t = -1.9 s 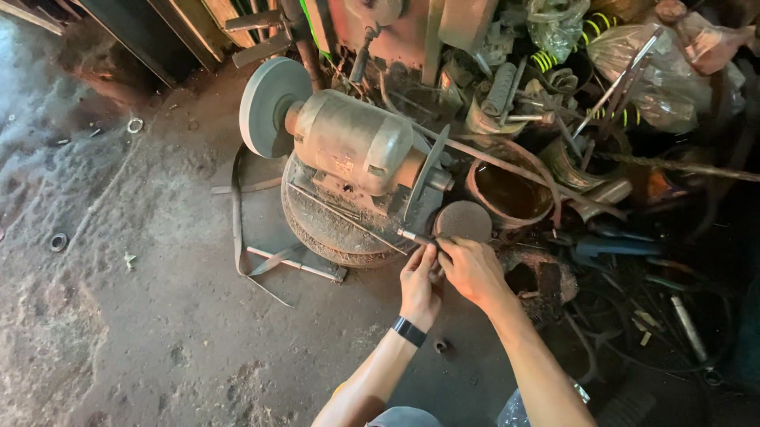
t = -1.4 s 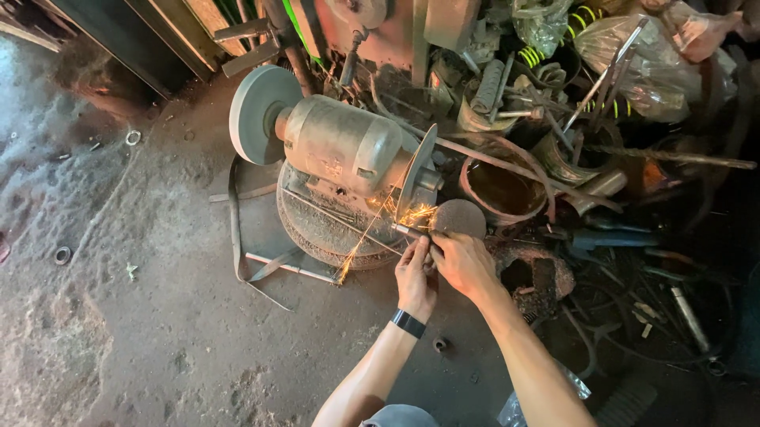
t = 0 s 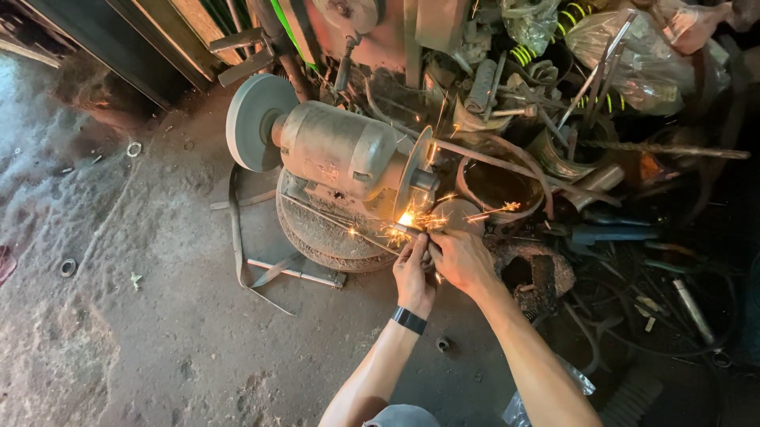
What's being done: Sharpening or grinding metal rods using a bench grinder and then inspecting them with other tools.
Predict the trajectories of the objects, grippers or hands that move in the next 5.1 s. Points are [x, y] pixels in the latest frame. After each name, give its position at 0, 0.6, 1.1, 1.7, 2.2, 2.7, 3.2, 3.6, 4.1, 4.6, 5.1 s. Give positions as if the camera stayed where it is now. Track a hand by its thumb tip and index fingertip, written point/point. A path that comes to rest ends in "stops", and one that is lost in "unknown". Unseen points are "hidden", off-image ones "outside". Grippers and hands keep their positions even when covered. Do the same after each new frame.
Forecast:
dark metal rod with shiny tip: [422, 235] [422, 235] [435, 302] [416, 338] [407, 308] [410, 295] [417, 269] [419, 261] [415, 255] stops
left hand: [420, 237]/[424, 240] [418, 238]/[423, 239] [435, 312]/[447, 278] [412, 357]/[432, 304] [402, 326]/[419, 285] [407, 311]/[421, 276] [420, 275]/[426, 267] [419, 263]/[424, 260] [411, 257]/[415, 262] [408, 254]/[410, 263] [409, 252]/[411, 260]
right hand: [429, 246]/[433, 237] [429, 246]/[434, 240] [450, 317]/[447, 289] [436, 354]/[431, 322] [420, 328]/[420, 294] [421, 316]/[422, 283] [429, 282]/[429, 264] [427, 273]/[427, 264] [423, 268]/[427, 261] [420, 265]/[424, 261] [421, 263]/[423, 255]

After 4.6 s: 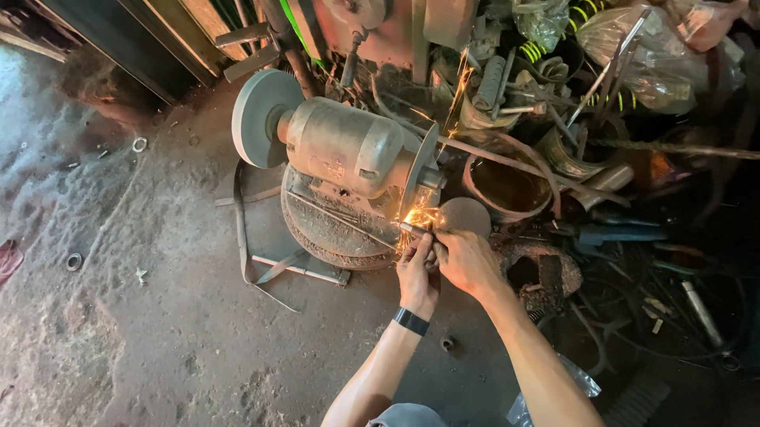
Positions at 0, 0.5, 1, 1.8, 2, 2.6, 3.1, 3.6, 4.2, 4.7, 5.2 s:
left hand: [424, 237]/[425, 245] [425, 234]/[427, 243] [426, 234]/[427, 241] [425, 234]/[426, 242] [425, 234]/[426, 241] [425, 252]/[429, 245] [429, 256]/[434, 244] [426, 249]/[431, 246] stops

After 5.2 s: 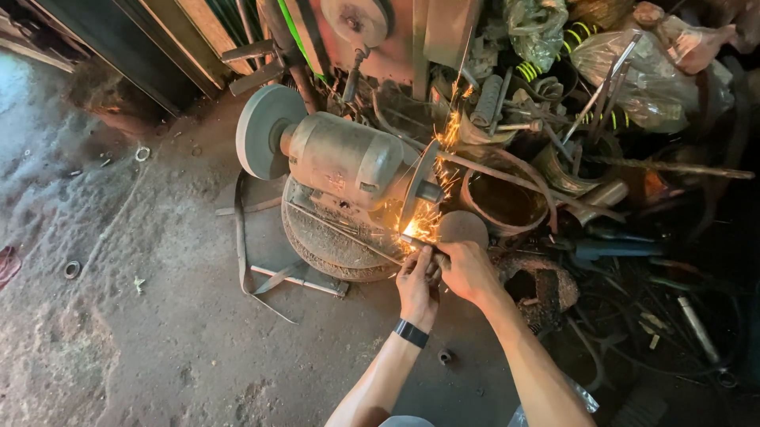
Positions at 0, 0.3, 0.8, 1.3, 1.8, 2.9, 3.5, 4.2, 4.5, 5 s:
dark metal rod with shiny tip: [429, 247] [428, 245] [427, 245] [424, 252] [448, 259] [427, 240] stops
left hand: [425, 249]/[427, 259] [425, 247]/[428, 253] [423, 247]/[427, 253] [424, 255]/[430, 254] [445, 267]/[453, 245] [425, 245]/[427, 248] [428, 243]/[432, 248] stops
right hand: [437, 256]/[437, 248] [437, 253]/[437, 246] [436, 253]/[435, 247] [438, 260]/[435, 248] [459, 273]/[458, 254] [437, 251]/[437, 247] [440, 250]/[440, 246] [439, 248]/[439, 243] stops

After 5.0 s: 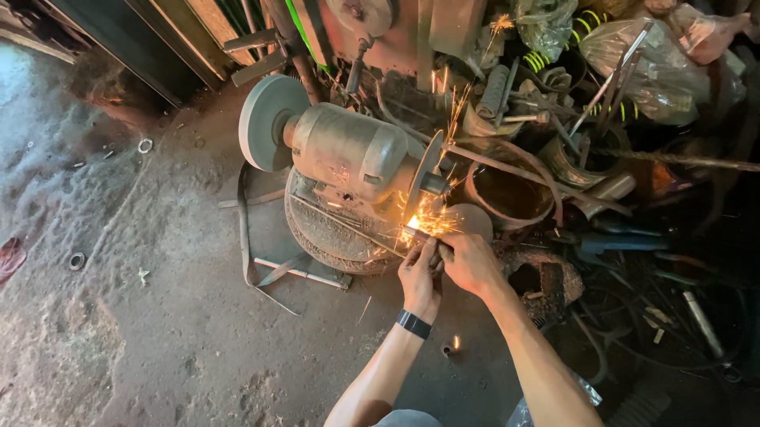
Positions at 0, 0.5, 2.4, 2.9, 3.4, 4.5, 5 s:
dark metal rod with shiny tip: [431, 238] [436, 286] [495, 319] outside outside outside outside
left hand: [428, 241]/[433, 245] [442, 295]/[446, 276] unknown
right hand: [439, 246]/[438, 238] [450, 304]/[447, 276] [495, 361]/[506, 353] outside unknown

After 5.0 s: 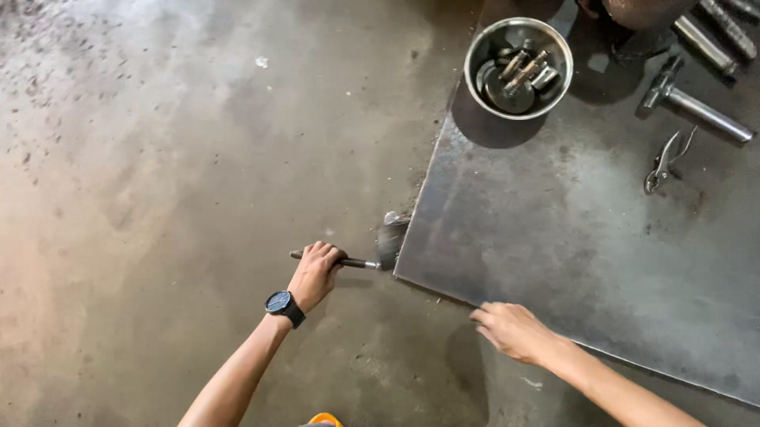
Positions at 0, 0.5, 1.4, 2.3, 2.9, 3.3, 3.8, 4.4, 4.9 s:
dark metal rod with shiny tip: [336, 260] [290, 304] [364, 410] [365, 324] stops
small steel hammer: [691, 104] [691, 104] [511, 109] [408, 301] [394, 310] [377, 337] stops
left hand: [342, 267]/[346, 260] [293, 307]/[292, 299] [371, 414]/[364, 407] [368, 330]/[362, 325] [367, 330]/[359, 323] [370, 332]/[360, 324] stops
right hand: [480, 326]/[478, 315] [485, 210]/[489, 210] [529, 131]/[541, 136] [416, 295]/[404, 277] [404, 297]/[391, 279] [392, 313]/[371, 298] [385, 306]/[376, 289] [385, 310]/[370, 290] [388, 313]/[371, 294]

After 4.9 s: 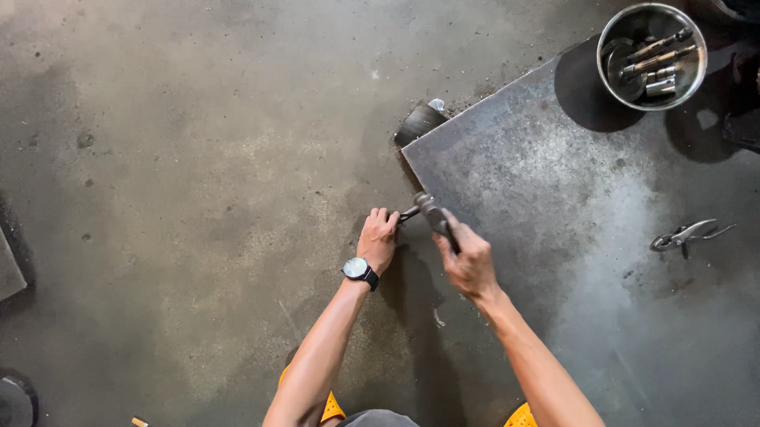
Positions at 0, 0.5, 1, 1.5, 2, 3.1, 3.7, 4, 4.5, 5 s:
dark metal rod with shiny tip: [399, 218] [367, 205] [354, 242] [360, 257] [360, 258] [342, 249] [319, 237] [312, 234] [323, 228] [339, 197]
small steel hammer: [442, 227] [530, 198] [521, 188] [518, 187] [519, 187] [522, 188] [523, 187] [524, 189] [524, 190] [525, 197]
left hand: [390, 230]/[396, 217] [362, 207]/[379, 205] [334, 254]/[366, 246] [347, 275]/[376, 259] [362, 276]/[374, 256] [342, 267]/[361, 245] [334, 241]/[317, 231] [326, 240]/[313, 227] [340, 239]/[324, 229] [349, 220]/[342, 208]
right hand: [437, 237]/[445, 209] [525, 206]/[538, 191] [519, 193]/[529, 188] [515, 196]/[530, 192] [514, 196]/[529, 193] [516, 197]/[532, 196] [518, 197]/[532, 195] [519, 198]/[533, 196] [518, 201]/[534, 199] [519, 205]/[535, 206]

